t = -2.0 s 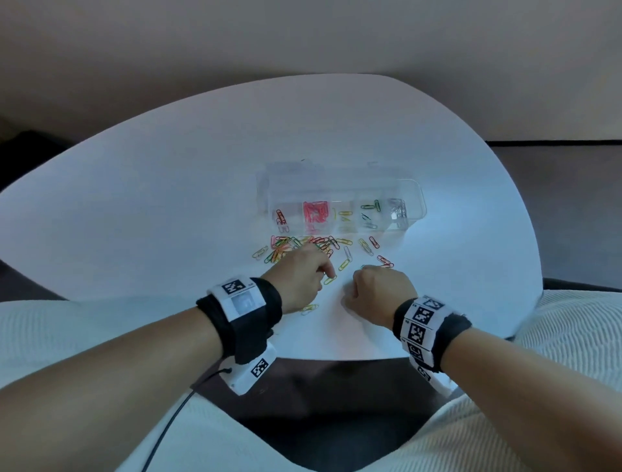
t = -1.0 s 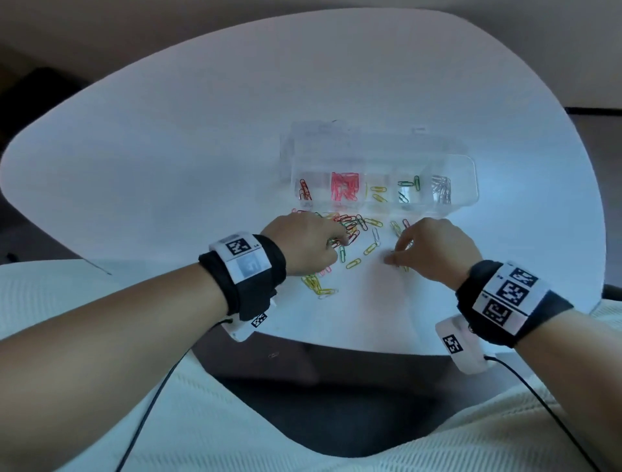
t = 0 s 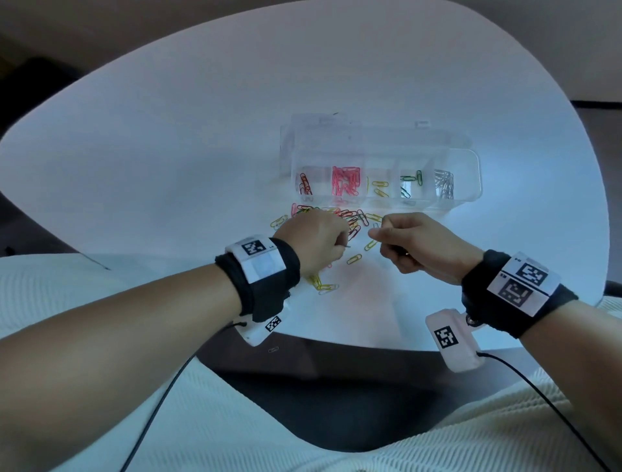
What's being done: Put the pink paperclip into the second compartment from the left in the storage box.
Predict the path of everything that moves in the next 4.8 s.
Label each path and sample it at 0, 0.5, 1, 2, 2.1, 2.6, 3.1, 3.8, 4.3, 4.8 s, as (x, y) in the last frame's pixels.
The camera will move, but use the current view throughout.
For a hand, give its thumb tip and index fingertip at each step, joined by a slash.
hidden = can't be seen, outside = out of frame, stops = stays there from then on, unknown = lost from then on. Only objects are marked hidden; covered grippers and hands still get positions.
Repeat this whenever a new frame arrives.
bunch of green paperclips: hidden hidden hidden hidden hidden (438, 185) (401, 194) stops
bunch of green paperclips: hidden hidden hidden (354, 217) (359, 209) hidden hidden (360, 214) (384, 204) (382, 200)
left hand: (340, 242)/(341, 246) (319, 225)/(317, 238) (330, 232)/(336, 227) (347, 218)/(335, 213) (354, 209)/(340, 206) (371, 196)/(384, 212) (366, 194)/(366, 210) (363, 171)/(374, 197) (370, 145)/(373, 189) (363, 247)/(369, 246)
right hand: (370, 233)/(399, 237) (380, 248)/(360, 204) (378, 244)/(369, 240) (376, 216)/(406, 221) (378, 213)/(406, 218) (432, 171)/(440, 160) (389, 223)/(382, 205) (418, 158)/(402, 188) (436, 151)/(418, 174) (411, 254)/(409, 258)

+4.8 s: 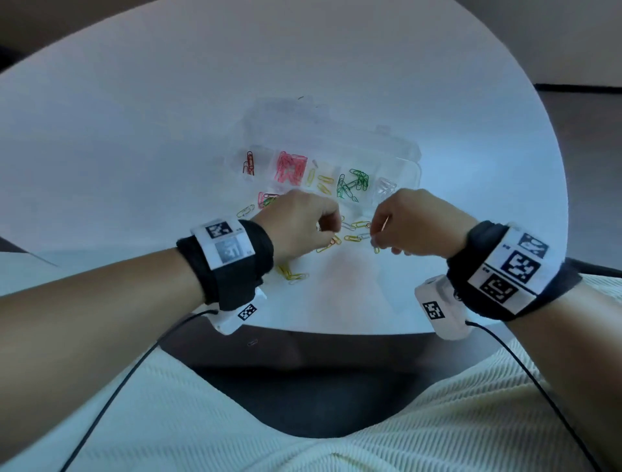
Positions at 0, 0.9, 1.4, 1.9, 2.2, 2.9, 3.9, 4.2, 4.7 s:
left hand: (330, 233)/(337, 232) (322, 243)/(330, 238) (315, 239)/(327, 233) (307, 239)/(317, 232) (312, 218)/(306, 230) (318, 216)/(325, 215) (318, 222)/(306, 228) (331, 201)/(321, 207) (324, 198)/(336, 228)
right hand: (378, 239)/(377, 243) (379, 236)/(374, 229) (373, 230)/(378, 228) (366, 233)/(363, 235) (355, 237)/(370, 239) (350, 235)/(350, 238) (350, 234)/(364, 245) (352, 226)/(369, 223) (339, 237)/(339, 237)

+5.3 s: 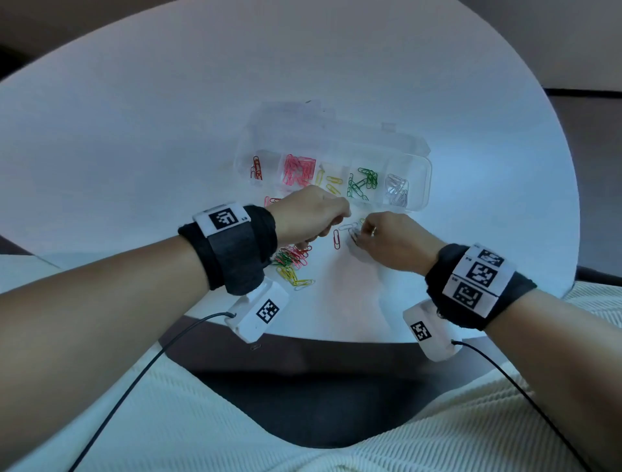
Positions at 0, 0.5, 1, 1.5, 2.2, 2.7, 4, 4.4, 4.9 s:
bunch of yellow paperclips: hidden (390, 192) (346, 182) hidden hidden hidden hidden hidden hidden
left hand: (346, 211)/(329, 221) (344, 197)/(343, 206) (327, 143)/(332, 161) (354, 223)/(360, 226) (294, 269)/(306, 274) (302, 259)/(304, 261) (249, 200)/(243, 208) (263, 203)/(254, 218) (265, 222)/(264, 221)
right hand: (357, 235)/(370, 244) (380, 174)/(365, 176) (387, 123)/(352, 175) (387, 222)/(377, 238) (364, 222)/(367, 222) (354, 222)/(366, 234) (314, 246)/(303, 252) (276, 230)/(286, 227) (314, 223)/(308, 226)

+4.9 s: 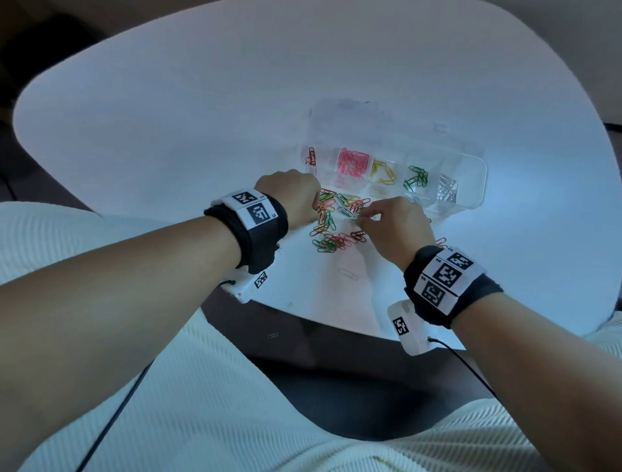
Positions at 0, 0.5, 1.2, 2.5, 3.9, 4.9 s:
left hand: (315, 210)/(313, 209) (311, 207)/(311, 212) (313, 202)/(315, 208) (312, 201)/(316, 206) (344, 183)/(349, 168) (414, 125)/(399, 139)
right hand: (363, 217)/(355, 220) (351, 224)/(350, 222) (375, 222)/(373, 226) (361, 202)/(355, 206) (415, 204)/(405, 193) (510, 106)/(467, 126)

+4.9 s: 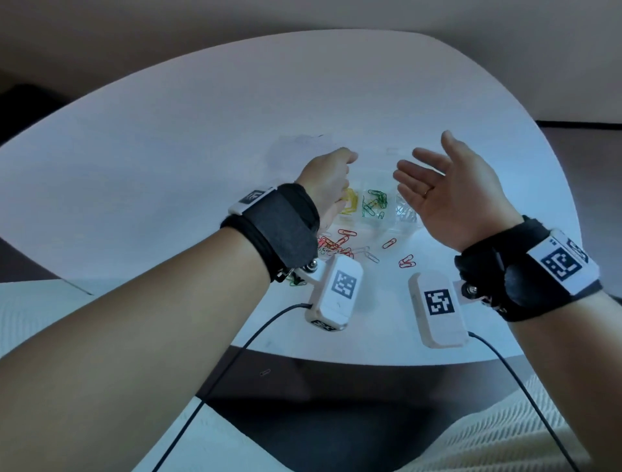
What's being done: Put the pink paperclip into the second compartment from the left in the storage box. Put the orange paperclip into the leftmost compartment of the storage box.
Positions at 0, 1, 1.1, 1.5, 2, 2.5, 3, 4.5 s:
left hand: (358, 158)/(350, 170) (278, 254)/(281, 247) (281, 253)/(284, 247) (281, 236)/(282, 233) (282, 251)/(290, 247) (280, 255)/(290, 250) (281, 237)/(275, 243) (300, 228)/(290, 244)
right hand: (440, 133)/(409, 152) (380, 199)/(381, 195) (385, 195)/(382, 195) (386, 193)/(378, 198) (340, 193)/(341, 199) (332, 267)/(337, 266) (358, 260)/(352, 252) (367, 246)/(357, 251)

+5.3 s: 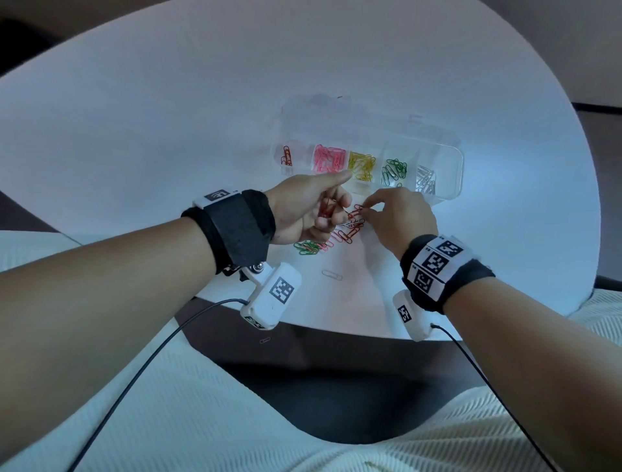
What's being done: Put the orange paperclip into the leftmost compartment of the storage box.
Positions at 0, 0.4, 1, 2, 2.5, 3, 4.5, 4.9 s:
bunch of orange paperclips: (327, 208) hidden hidden hidden (301, 153) stops
left hand: (353, 173)/(344, 203) (344, 210)/(322, 212) (289, 141)/(315, 141) (325, 152)/(339, 145) (324, 230)/(337, 229) (313, 245)/(325, 237) (328, 236)/(330, 241) (334, 245)/(339, 248)
right hand: (363, 207)/(361, 206) (375, 208)/(382, 219) (325, 127)/(312, 147) (379, 132)/(364, 147) (363, 218)/(353, 208) (367, 218)/(362, 223) (370, 229)/(370, 236) (368, 238)/(364, 251)

